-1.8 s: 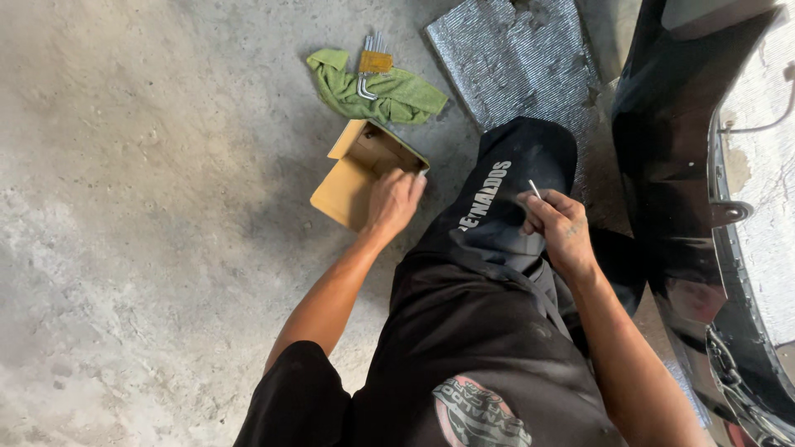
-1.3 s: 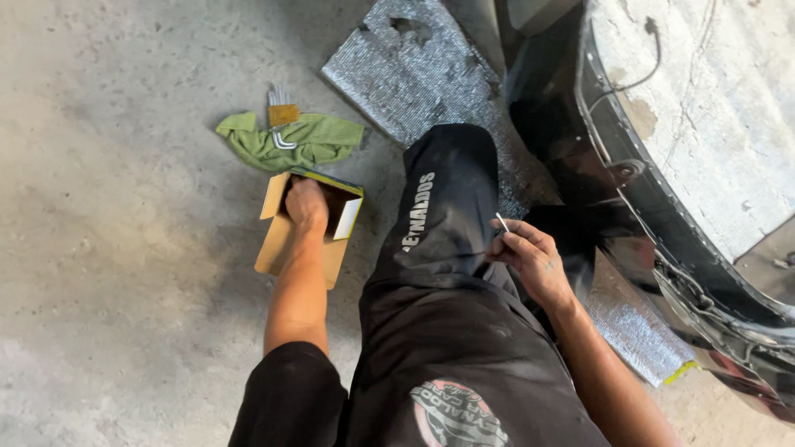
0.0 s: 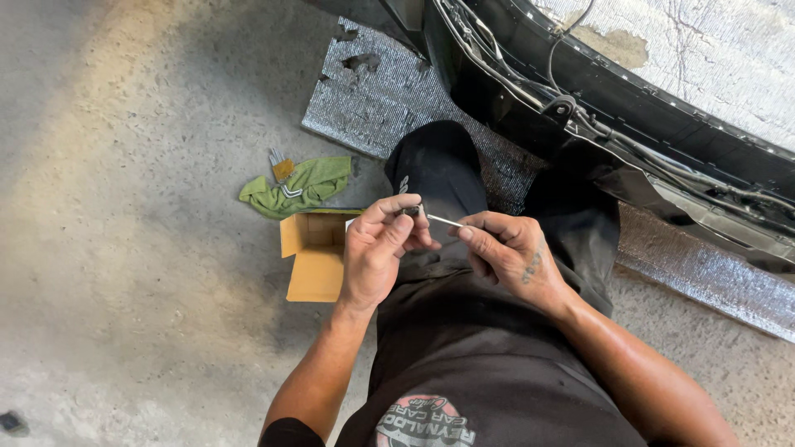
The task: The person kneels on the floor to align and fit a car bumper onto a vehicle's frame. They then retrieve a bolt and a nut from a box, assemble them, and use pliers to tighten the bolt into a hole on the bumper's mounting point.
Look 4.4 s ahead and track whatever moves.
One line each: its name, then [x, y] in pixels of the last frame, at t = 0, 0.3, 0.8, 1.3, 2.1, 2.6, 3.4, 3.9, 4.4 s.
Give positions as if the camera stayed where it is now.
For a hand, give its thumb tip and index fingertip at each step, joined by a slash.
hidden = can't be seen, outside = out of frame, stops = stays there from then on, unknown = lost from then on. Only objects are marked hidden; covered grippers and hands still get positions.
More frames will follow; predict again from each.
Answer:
silver Allen key: [452, 223] [459, 223] [458, 230] [470, 235] [481, 240] [482, 246] [485, 220] [484, 217] [495, 202]
dark bolt with washer and nut: [414, 211] [423, 216] [427, 224] [440, 229] [445, 228] [449, 233] [448, 222] [447, 221] [456, 218]
left hand: [404, 218]/[417, 200] [421, 226]/[428, 209] [425, 224]/[436, 217] [435, 227]/[446, 225] [440, 224]/[444, 228] [445, 226]/[446, 232] [437, 227]/[453, 217] [429, 221]/[444, 219] [457, 234]/[461, 209]
right hand: [465, 229]/[454, 236] [472, 230]/[459, 236] [469, 240]/[462, 242] [481, 246]/[468, 242] [498, 245]/[478, 263] [493, 256]/[486, 267] [497, 219]/[491, 219] [501, 220]/[487, 212] [511, 196]/[497, 195]

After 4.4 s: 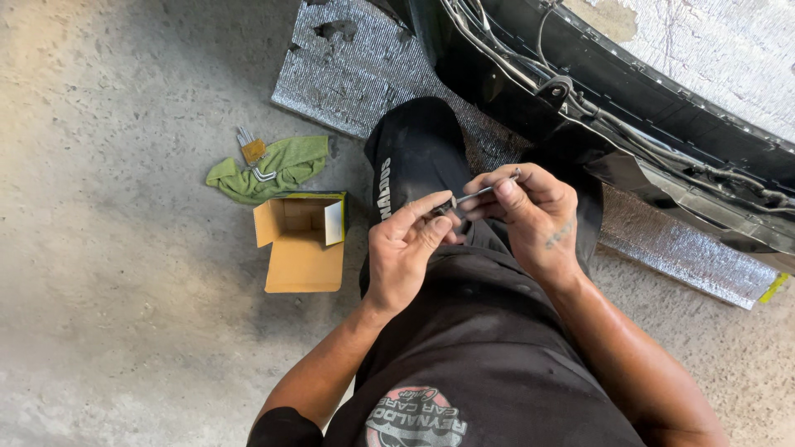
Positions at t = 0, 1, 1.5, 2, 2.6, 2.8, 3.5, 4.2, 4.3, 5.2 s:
silver Allen key: [486, 189] [475, 210] [474, 223] [466, 222] [465, 222] [469, 223] [465, 230] [481, 249] [483, 249] [485, 265]
dark bolt with washer and nut: [445, 205] [430, 201] [441, 211] [438, 206] [453, 222] [460, 222] [454, 228] [469, 242] [472, 241] [479, 255]
left hand: [446, 222]/[450, 196] [423, 200]/[440, 198] [437, 210]/[445, 215] [434, 206]/[434, 185] [458, 225]/[443, 216] [462, 219]/[450, 222] [445, 215]/[446, 222] [461, 219]/[460, 235] [463, 220]/[464, 235] [479, 235]/[476, 255]
right hand: [503, 182]/[488, 181] [476, 215]/[457, 214] [475, 214]/[454, 227] [469, 208]/[449, 222] [472, 211]/[462, 237] [478, 217]/[464, 238] [474, 229]/[463, 242] [478, 249]/[483, 250] [478, 250]/[485, 251] [480, 266]/[492, 262]

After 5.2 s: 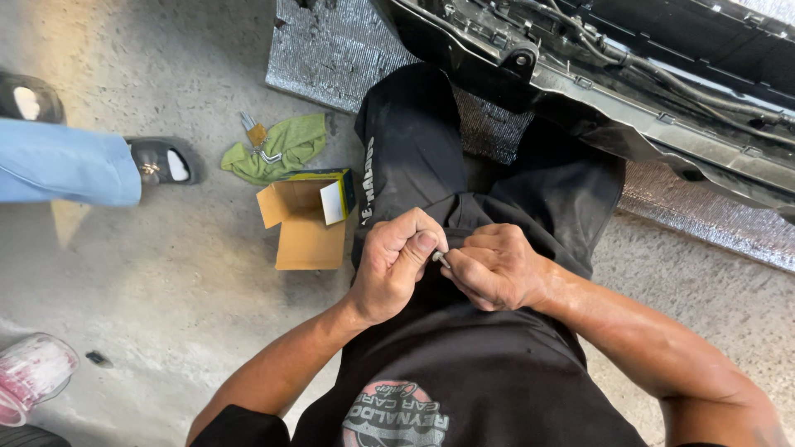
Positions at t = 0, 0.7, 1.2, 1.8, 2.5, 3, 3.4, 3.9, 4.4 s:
silver Allen key: [447, 263] [508, 224] [523, 203] [517, 214] [523, 214] [520, 216] [511, 208] hidden hidden
dark bolt with washer and nut: [436, 255] [483, 215] [499, 208] [505, 209] [499, 209] [500, 212] [506, 203] hidden hidden
left hand: [433, 234]/[436, 253] [475, 211]/[487, 210] [498, 217]/[500, 201] [499, 216]/[504, 195] [491, 215]/[496, 201] [491, 216]/[494, 203] [491, 208]/[497, 197] unknown
right hand: [443, 263]/[453, 261] [510, 218]/[505, 214] [528, 207]/[502, 203] [521, 214]/[494, 210] [529, 218]/[501, 211] [528, 218]/[502, 224] [513, 207]/[498, 228] unknown

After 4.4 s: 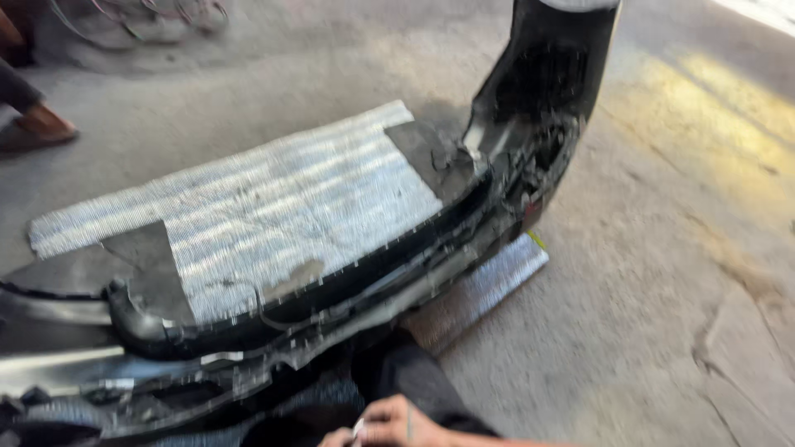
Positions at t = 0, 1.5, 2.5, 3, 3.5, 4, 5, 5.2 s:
right hand: [361, 429]/[359, 438] [587, 353]/[564, 360] unknown

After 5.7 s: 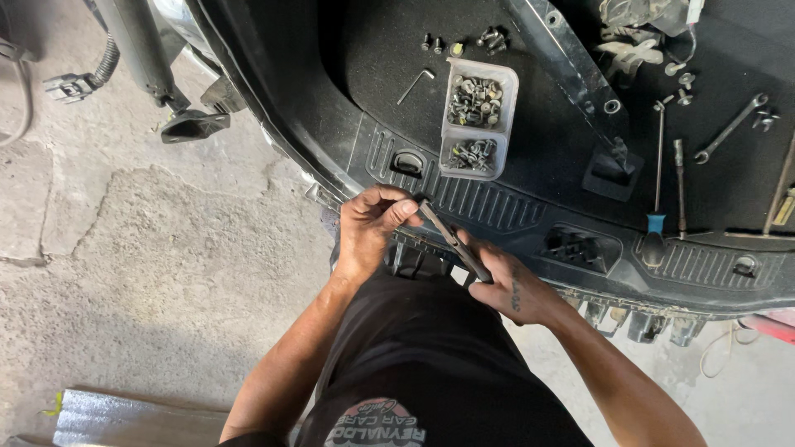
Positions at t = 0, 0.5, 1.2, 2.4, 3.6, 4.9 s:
silver Allen key: [412, 86] [412, 86] [412, 86] [424, 92] [403, 202] [395, 175]
dark bolt with washer and nut: [419, 201] [428, 195] [377, 167] [343, 145] [376, 170] [376, 172]
metal locking pliers: [461, 250] [452, 242] [405, 209] [368, 199] [367, 219] [383, 217]
left hand: [410, 204]/[413, 201] [416, 211]/[420, 200] [429, 220]/[433, 207] [403, 215]/[406, 200] [392, 238]/[373, 190] [408, 214]/[390, 197]
right hand: [476, 287]/[464, 228] [470, 291]/[444, 254] [422, 258]/[424, 200] [418, 78]/[439, 76] [392, 182]/[390, 189] [390, 184]/[393, 192]

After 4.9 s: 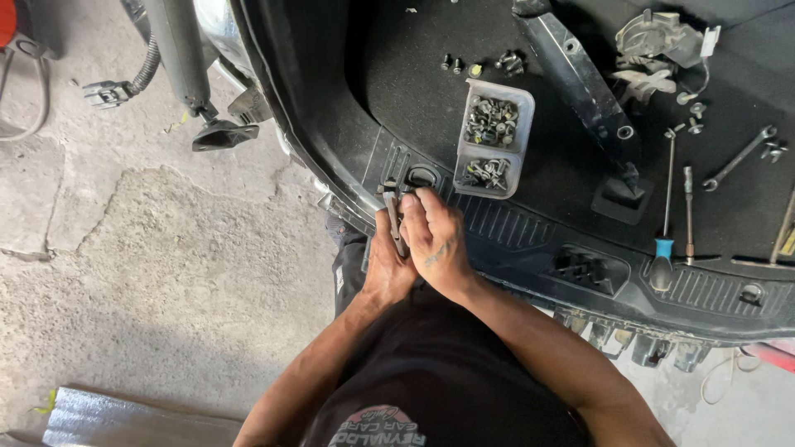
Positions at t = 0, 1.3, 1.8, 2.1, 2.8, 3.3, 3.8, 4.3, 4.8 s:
silver Allen key: [411, 192] [432, 188] [443, 187] [441, 184] [459, 185] [456, 181] [454, 191] [455, 213] [447, 228]
dark bolt with washer and nut: [390, 187] [414, 176] [427, 176] [429, 177] [450, 184] [453, 181] [433, 165] [427, 176] [404, 194]
metal locking pliers: [397, 233] [415, 234] [423, 237] [425, 235] [432, 234] [435, 234] [423, 214] [411, 218] [398, 227]
left hand: [420, 231]/[402, 212] [436, 250]/[421, 221] [433, 268]/[438, 248] [435, 271]/[443, 251] [432, 273]/[445, 260] [448, 266]/[447, 254] [436, 244]/[436, 205] [415, 231]/[405, 204] [407, 225]/[397, 203]
right hand: [405, 202]/[407, 209] [428, 191]/[429, 188] [439, 191]/[445, 185] [440, 193]/[445, 183] [471, 194]/[467, 181] [463, 187]/[459, 179] [457, 179]/[442, 192] [449, 190]/[436, 204] [435, 200]/[423, 219]

